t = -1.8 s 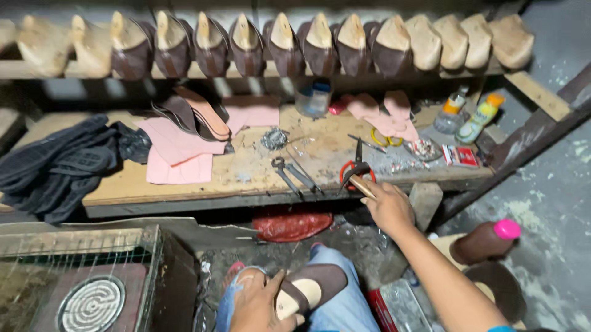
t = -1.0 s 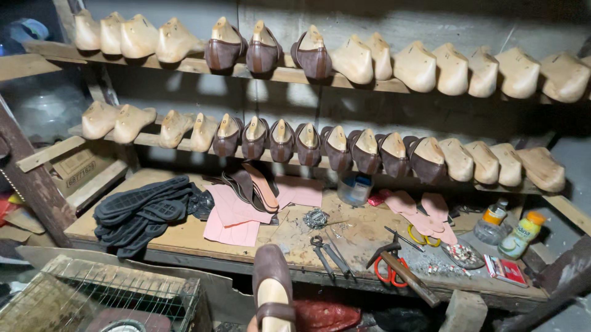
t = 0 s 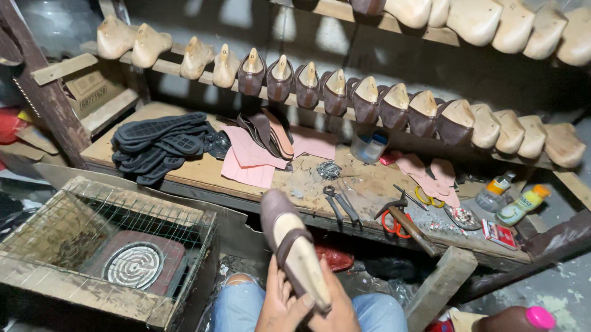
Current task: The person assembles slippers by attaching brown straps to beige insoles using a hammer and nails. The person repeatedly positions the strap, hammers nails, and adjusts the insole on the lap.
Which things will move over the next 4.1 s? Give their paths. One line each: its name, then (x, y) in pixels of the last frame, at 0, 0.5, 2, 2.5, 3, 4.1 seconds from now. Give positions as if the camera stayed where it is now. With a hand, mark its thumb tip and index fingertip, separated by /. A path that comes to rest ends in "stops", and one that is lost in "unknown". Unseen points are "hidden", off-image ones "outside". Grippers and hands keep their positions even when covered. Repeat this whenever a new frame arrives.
brown strapped shoe on a last: (295, 251) (301, 224) outside outside stops
left hand: (308, 293)/(282, 251) (275, 194)/(286, 194) unknown
right hand: (306, 300)/(323, 260) (326, 263)/(328, 227) outside (305, 69)/(334, 38) (381, 312)/(400, 294) (341, 273)/(347, 265)

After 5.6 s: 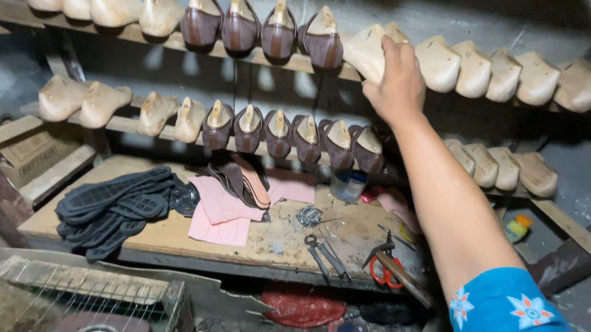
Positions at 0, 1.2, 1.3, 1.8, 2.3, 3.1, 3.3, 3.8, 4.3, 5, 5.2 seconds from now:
bare wooden shoe last: (368, 53) outside outside hidden hidden outside outside outside outside outside outside
stack of pink insoles: (253, 181) (253, 181) (253, 181) (250, 182) (244, 181) (255, 215) (255, 215) (255, 221) (256, 221) (268, 222) (268, 223)
left hand: (258, 327)/(247, 319) outside outside (269, 213)/(260, 205) (264, 205)/(247, 192) (247, 247)/(245, 235) (251, 251)/(243, 234) (256, 259)/(237, 236) (258, 257)/(236, 236) (251, 243)/(243, 233) (259, 260)/(249, 243)
right hand: (365, 83)/(383, 32) outside outside outside outside outside outside outside outside (260, 242)/(260, 254) (261, 242)/(262, 254)

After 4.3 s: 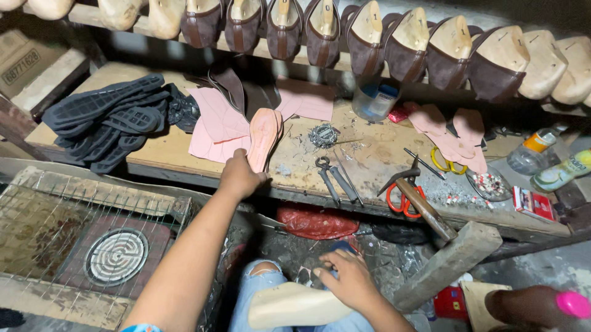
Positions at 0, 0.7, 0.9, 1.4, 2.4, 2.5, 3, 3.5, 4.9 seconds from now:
wooden-handled hammer: (419, 205) (419, 205) (419, 205) (419, 205) (412, 196) (412, 193) (349, 278) (369, 282) (395, 282)
single brown and pink insole: hidden hidden hidden (269, 151) (250, 298) (253, 290) (261, 314) (265, 313) (218, 155)
stack of pink insoles: (263, 138) (272, 138) (271, 139) (276, 141) (258, 159) stops
left hand: (267, 176)/(243, 154) (255, 162)/(248, 151) (265, 180)/(254, 162) (266, 181)/(261, 173) (243, 265)/(249, 260) (247, 264)/(251, 252) (264, 270)/(271, 261) (258, 275)/(266, 271) (209, 234)/(197, 221)
right hand: (319, 276)/(323, 264) (268, 161)/(269, 174) (269, 161)/(271, 173) (273, 168)/(275, 175) (405, 208)/(427, 194) (409, 205)/(427, 193) (351, 296)/(346, 267) (363, 297)/(353, 275) (382, 300)/(377, 275)

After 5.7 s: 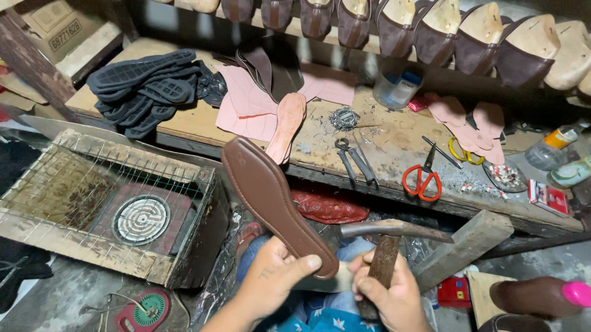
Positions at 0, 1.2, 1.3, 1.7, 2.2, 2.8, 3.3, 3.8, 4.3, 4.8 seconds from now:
wooden-handled hammer: (384, 258) (419, 242) (393, 242) (409, 229) (409, 259) (396, 181) (418, 168) (429, 180) stops
bare wooden shoe last: (328, 280) (328, 280) (328, 280) (328, 280) (328, 280) (328, 280) (328, 280) (338, 268) (321, 277) (293, 279)
single brown and pink insole: (275, 205) (305, 251) (310, 256) (303, 230) (252, 186) (295, 199) (309, 220) (372, 244) (343, 252) (327, 262)
left hand: (314, 260)/(319, 247) (317, 266)/(308, 257) (319, 267)/(309, 257) (307, 236)/(301, 225) (289, 223)/(293, 211) (307, 244)/(311, 237) (312, 262)/(317, 254) (327, 295)/(320, 254) (302, 282)/(299, 253) (296, 278)/(299, 242)
right hand: (361, 280)/(361, 259) (408, 267)/(398, 242) (406, 268)/(397, 241) (410, 258)/(401, 239) (393, 275)/(386, 255) (392, 193)/(405, 175) (417, 178)/(425, 162) (370, 237)/(364, 218) (348, 269)/(350, 239) (315, 283)/(312, 250)

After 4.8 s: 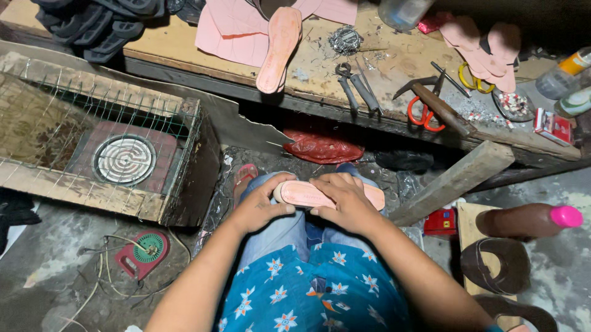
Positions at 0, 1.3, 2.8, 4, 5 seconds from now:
bare wooden shoe last: (300, 205) (327, 176) (329, 181) (304, 201) (329, 171)
single brown and pink insole: (328, 195) (318, 196) (310, 202) (324, 197) (325, 205)
left hand: (296, 211)/(297, 176) (275, 200)/(276, 184) (267, 205)/(267, 189) (299, 211)/(297, 179) (291, 219)/(296, 192)
right hand: (315, 215)/(312, 183) (369, 190)/(375, 175) (367, 199)/(368, 197) (317, 217)/(318, 186) (340, 104)/(345, 89)

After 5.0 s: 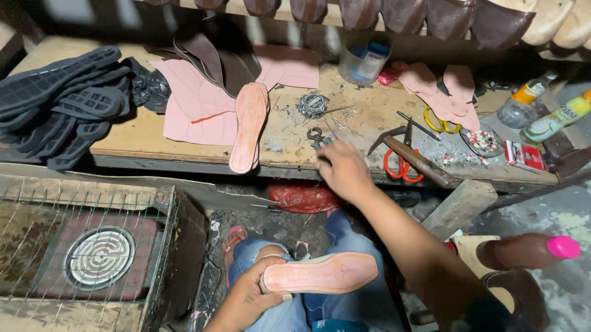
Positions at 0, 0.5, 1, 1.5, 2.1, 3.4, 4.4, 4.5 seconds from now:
bare wooden shoe last: (314, 261) (315, 260) (315, 259) (312, 260) (307, 260) (320, 291) (319, 284) (320, 283)
single brown and pink insole: (319, 275) (319, 275) (320, 275) (320, 274) (316, 273) (328, 287) (330, 281) (331, 280)
metal pincers: (320, 145) (323, 147) (341, 140) (345, 143) stops
left hand: (286, 299)/(287, 265) (287, 299)/(285, 265) (288, 300)/(287, 265) (289, 299)/(288, 266) (288, 296)/(286, 262) (296, 310)/(292, 273) (291, 304)/(292, 269) (290, 303)/(292, 268)
right hand: (316, 169)/(319, 154) (321, 155)/(329, 142) (340, 137)/(345, 128) (305, 140)/(308, 140) (299, 214)/(296, 209) (284, 291)/(286, 285) (277, 290)/(275, 287) (277, 294)/(275, 289)

